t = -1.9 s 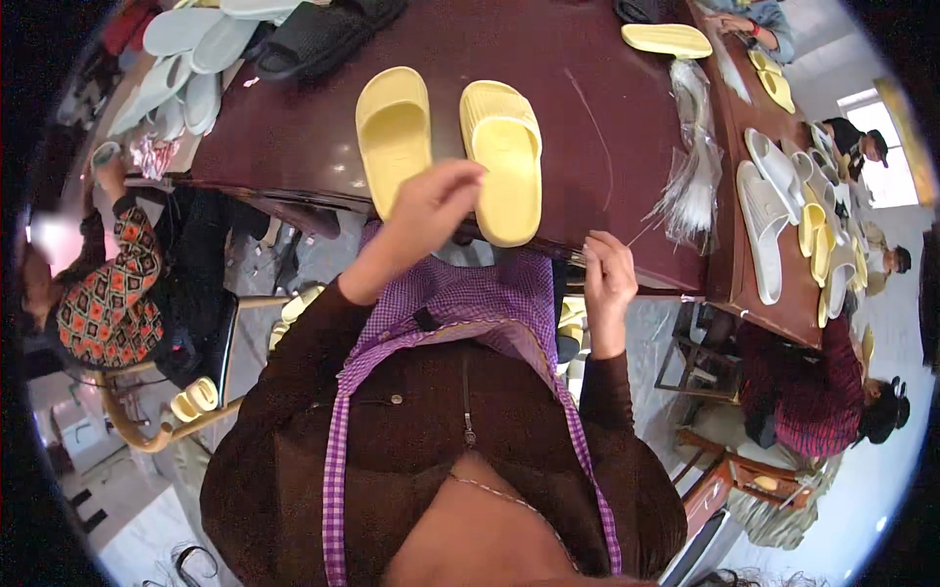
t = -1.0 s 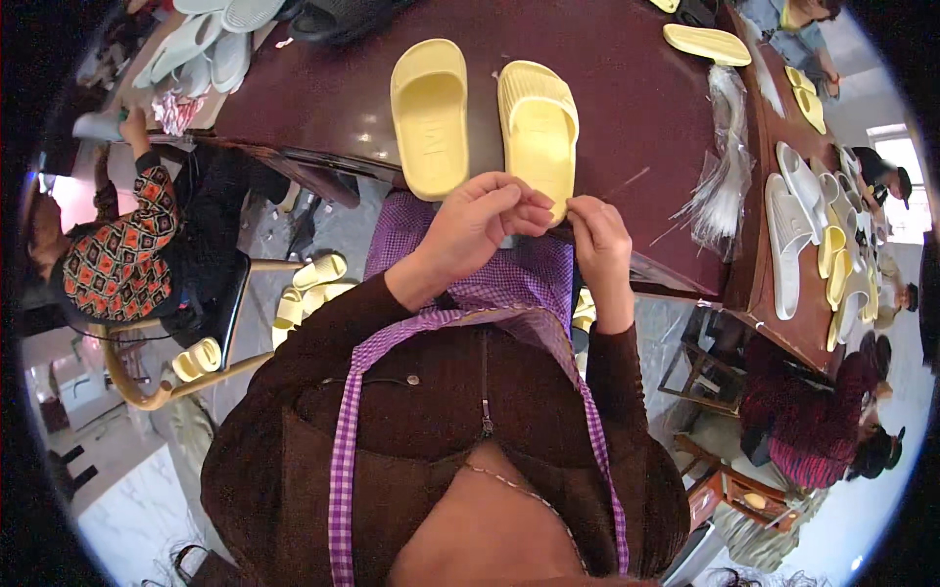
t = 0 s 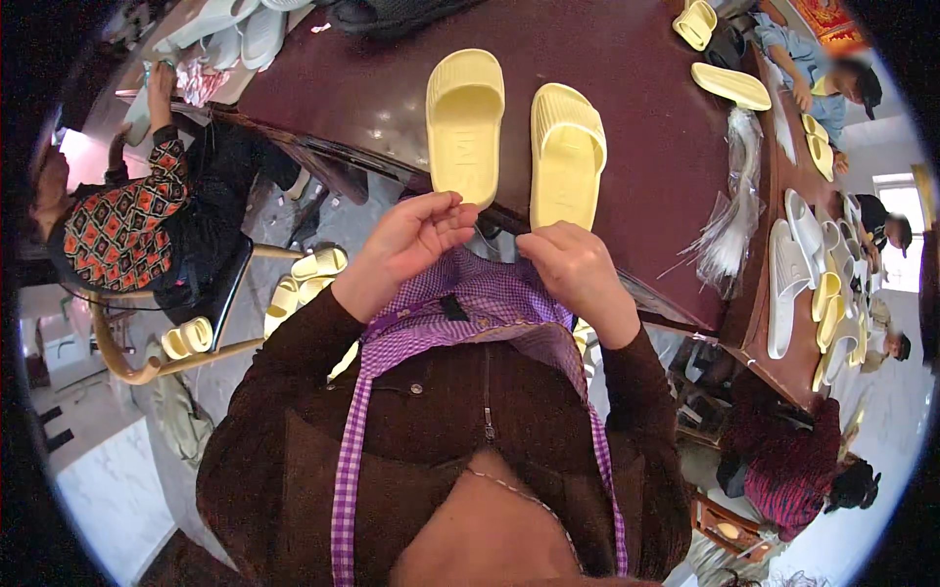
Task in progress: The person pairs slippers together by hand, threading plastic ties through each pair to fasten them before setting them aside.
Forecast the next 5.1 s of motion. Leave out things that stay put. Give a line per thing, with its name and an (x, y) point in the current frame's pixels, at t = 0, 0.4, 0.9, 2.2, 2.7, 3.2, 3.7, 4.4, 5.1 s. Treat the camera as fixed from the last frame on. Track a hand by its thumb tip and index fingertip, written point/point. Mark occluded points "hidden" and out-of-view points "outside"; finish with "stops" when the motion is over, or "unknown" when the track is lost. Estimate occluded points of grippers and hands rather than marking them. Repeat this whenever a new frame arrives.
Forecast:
yellow slipper: (464, 128) (464, 128) (464, 128) (473, 125) (474, 124) (478, 140) (482, 147) stops
yellow slipper: (567, 158) (567, 158) (564, 169) (561, 166) (561, 166) (545, 152) stops
clear plastic tie: (492, 222) (494, 218) (533, 152) (521, 124) (518, 113) (534, 40) (563, 55) (547, 58) (538, 60)
left hand: (442, 196)/(457, 198) (444, 196)/(459, 198) (489, 131)/(497, 134) (498, 104)/(503, 102) (499, 100)/(504, 93) (522, 42)/(522, 39) (547, 70)/(543, 66) (536, 64)/(538, 63) (531, 57)/(533, 61)
right hand: (539, 258)/(531, 247) (534, 257)/(529, 249) (573, 171)/(556, 157) (516, 52)/(512, 48) (515, 58)/(513, 55) (548, 46)/(547, 42) (569, 63)/(568, 57) (557, 69)/(554, 65) (549, 72)/(549, 71)

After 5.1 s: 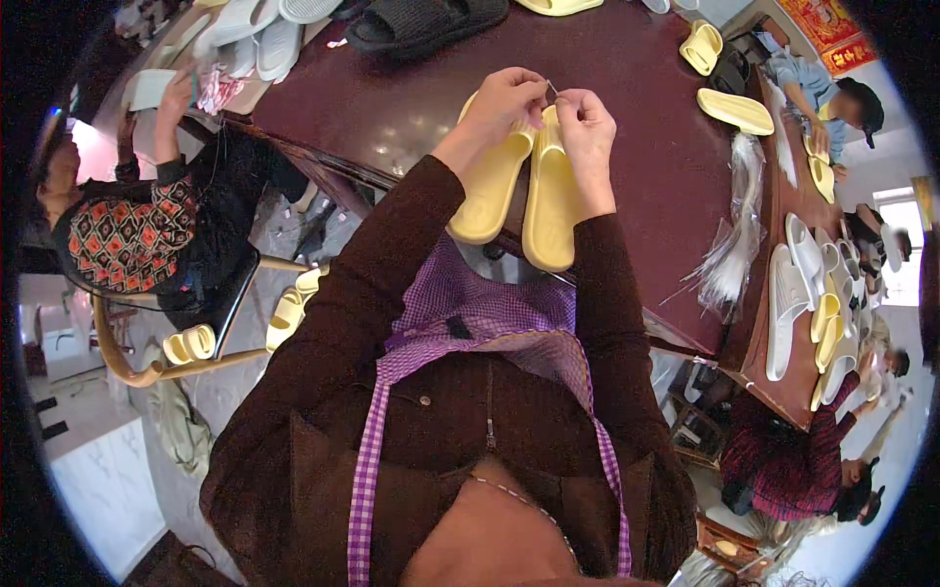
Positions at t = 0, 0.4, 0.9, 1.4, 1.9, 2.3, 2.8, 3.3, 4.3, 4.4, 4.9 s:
yellow slipper: (493, 172) (493, 172) (493, 172) (493, 172) (493, 172) (493, 172) hidden hidden (811, 206) (849, 253) (832, 315)
yellow slipper: (551, 191) (551, 191) (551, 191) (551, 191) (551, 191) (551, 191) (551, 191) (704, 184) (828, 196) (864, 241) (840, 336)
black slipper: (399, 26) (399, 26) (399, 26) (399, 26) (399, 26) (399, 26) (399, 26) (399, 26) (399, 26) (422, 14) (465, 84)
black slipper: (473, 12) (473, 12) (473, 12) (473, 12) (473, 12) (473, 12) (473, 12) (473, 12) (473, 12) (484, 5) (559, 76)
left hand: (544, 84)/(545, 88) (545, 86)/(546, 87) (550, 92)/(552, 94) (584, 124)/outside unknown
right hand: (561, 100)/(561, 98) (561, 100)/(561, 99) (559, 99)/(556, 97) (641, 107)/(639, 88) (837, 236)/(837, 188) (835, 292)/(846, 255) (831, 430)/(852, 414) (779, 495)/(794, 477) (836, 228)/(838, 224) (874, 251)/(881, 252) (715, 201)/(706, 191)

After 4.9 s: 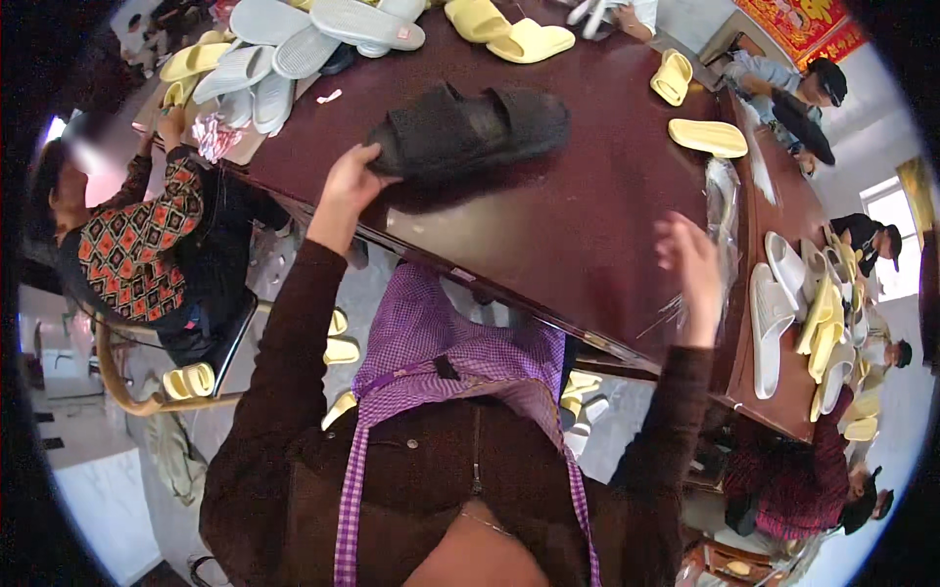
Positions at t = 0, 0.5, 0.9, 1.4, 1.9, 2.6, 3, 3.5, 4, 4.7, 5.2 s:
black slipper: (433, 138) (445, 193) (429, 194) (453, 190) stops
black slipper: (521, 123) (585, 192) (606, 231) (530, 216) (530, 216) (530, 216) (530, 216) (530, 216) (530, 213) (522, 220) (522, 220)
clear plastic tie: hidden hidden hidden hidden (652, 332) (615, 337) (602, 292) (459, 258) (505, 222) (522, 194) (496, 111)
left hand: (377, 145)/(390, 137) (382, 166)/(391, 151) (450, 84)/(454, 78) (433, 147)/(432, 128) (493, 244)/(502, 230) (598, 354)/(602, 351) (587, 357)/(591, 352) (471, 329)/(467, 319) (491, 244)/(478, 247) (497, 195)/(489, 193) (490, 188)/(488, 184)
right hand: (679, 223)/(672, 216) (646, 202)/(633, 201) (657, 162)/(650, 158) (635, 311)/(641, 296) (632, 360)/(637, 349) (665, 422)/(663, 413) (741, 432)/(745, 426) (599, 245)/(606, 245) (541, 217)/(542, 204) (573, 152)/(581, 159) (498, 113)/(497, 117)

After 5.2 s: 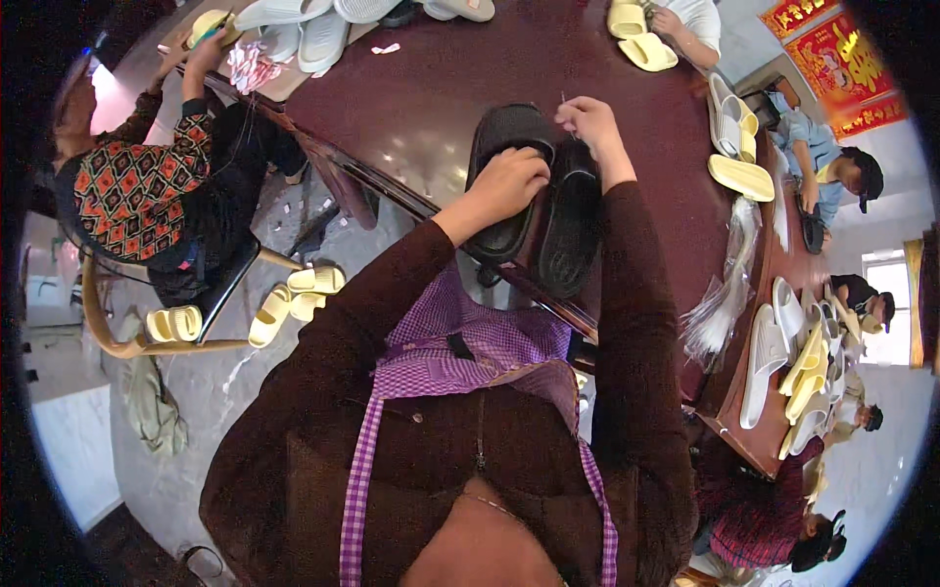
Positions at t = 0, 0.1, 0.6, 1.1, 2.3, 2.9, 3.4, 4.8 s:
black slipper: (508, 169) (507, 171) (511, 168) (503, 224) (496, 234) (496, 234) (496, 234) (719, 230)
black slipper: (570, 223) (570, 223) (563, 227) (557, 253) (550, 256) (550, 256) (550, 256) (749, 202)
clear plastic tie: (562, 106) (548, 105) (567, 90) (570, 116) (572, 131) (570, 136) (568, 131) hidden
left hand: (543, 182)/(542, 177) (543, 182)/(544, 177) (547, 164)/(549, 155) (574, 111)/(578, 111) (569, 125)/(574, 124) (568, 130)/(572, 129) (566, 129)/(569, 129) (362, 11)/(360, 17)
right hand: (561, 108)/(558, 110) (547, 109)/(544, 114) (568, 106)/(564, 106) (570, 135)/(569, 133) (573, 140)/(573, 138) (573, 142)/(574, 143) (572, 138)/(572, 138) (750, 227)/(757, 242)

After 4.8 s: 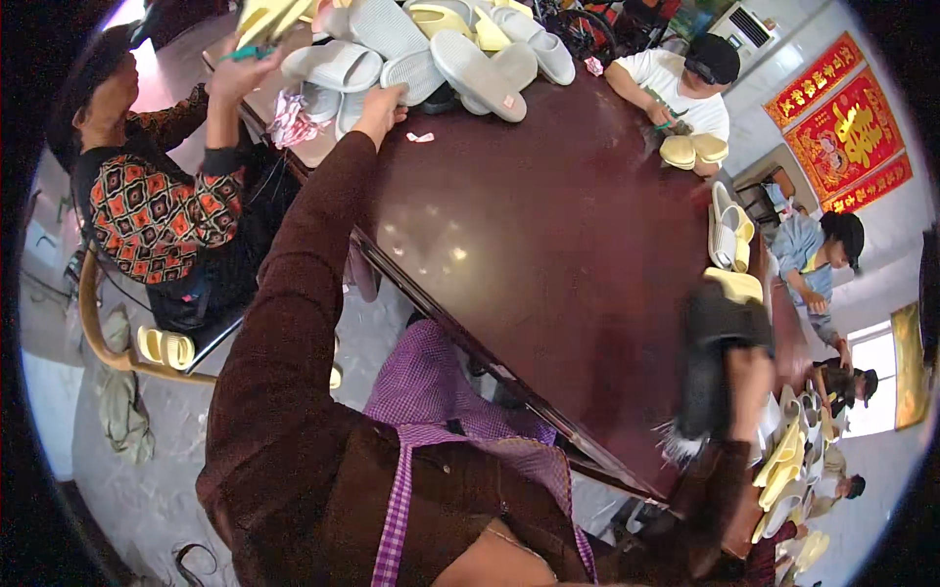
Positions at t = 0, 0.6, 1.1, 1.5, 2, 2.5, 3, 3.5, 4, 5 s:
black slipper: (708, 360) (774, 372) stops
black slipper: (739, 335) (787, 398) stops
light grey slipper: (416, 76) (492, 132) (595, 281) (590, 279) (620, 295) (625, 294) (817, 446) (778, 472) stops
light grey slipper: (479, 73) (547, 109) (528, 243) (523, 239) (553, 266) (595, 361) (795, 456) (756, 513) stops
light grey slipper: hidden hidden (535, 109) (535, 109) (535, 109) (535, 109) (535, 109) (535, 109) (524, 106) (613, 154)
yellow ribbed slipper: hidden hidden (655, 245) (655, 245) (655, 245) (655, 245) (655, 245) (655, 245) (641, 236) (539, 299)
yellow ribbed slipper: hidden hidden (691, 287) (691, 287) (691, 287) (691, 287) (691, 287) (691, 287) (682, 274) (626, 313)
left hand: (406, 84)/(403, 90) (488, 174)/(481, 162) (570, 360)/(577, 335) (501, 255)/(493, 207) (535, 291)/(537, 235) (594, 337)/(597, 330) (554, 307)/(560, 297) (570, 217)/(564, 200) (494, 105)/(500, 88) (587, 183)/(596, 159)
right hand: (737, 347)/(742, 359) (686, 358)/(689, 350) (606, 321)/(630, 302) (577, 350)/(616, 322) (637, 351)/(622, 344) (638, 375)/(632, 363) (788, 450)/(788, 442) (710, 361)/(714, 349) (704, 287)/(710, 291) (652, 325)/(649, 313)

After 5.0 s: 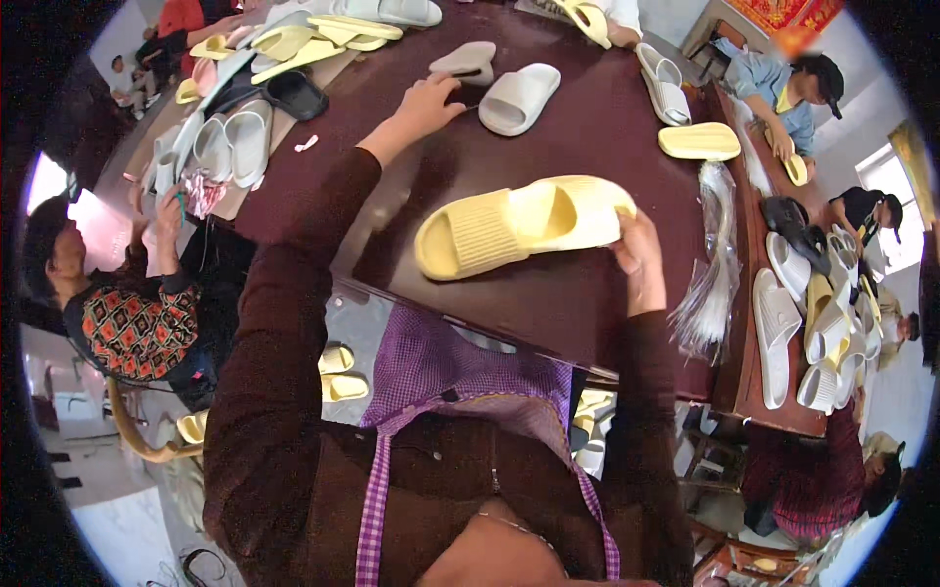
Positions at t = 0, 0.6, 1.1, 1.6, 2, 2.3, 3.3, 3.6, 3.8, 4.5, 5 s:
light grey slipper: (464, 63) (524, 70) (558, 143) (581, 159) stops
light grey slipper: (520, 98) (576, 129) (617, 177) (646, 223) (656, 231) stops
yellow ribbed slipper: (477, 235) (465, 243) (459, 252) (461, 249) (471, 243) (459, 241) (464, 207) (487, 248) (481, 250) (473, 166) (438, 188)
yellow ribbed slipper: (577, 211) (568, 214) (564, 217) (564, 217) (559, 218) (544, 220) (548, 219) (532, 195) (523, 197) (487, 223) (496, 226)
left hand: (468, 103)/(465, 78) (495, 53)/(493, 52) (518, 151)/(525, 155) (466, 228)/(457, 178) (442, 290)/(423, 230) (418, 256)/(398, 217) (433, 202)/(429, 176) (489, 239)/(496, 215) (463, 217)/(474, 190) (488, 185)/(485, 183) (477, 191)/(470, 179)
right hand: (611, 212)/(605, 202) (602, 206)/(591, 202) (642, 187)/(650, 176) (653, 206)/(666, 199) (590, 187)/(599, 176) (579, 204)/(585, 191) (586, 237)/(597, 211) (571, 213)/(579, 189) (575, 218)/(585, 194) (695, 333)/(698, 323) (649, 351)/(649, 330)

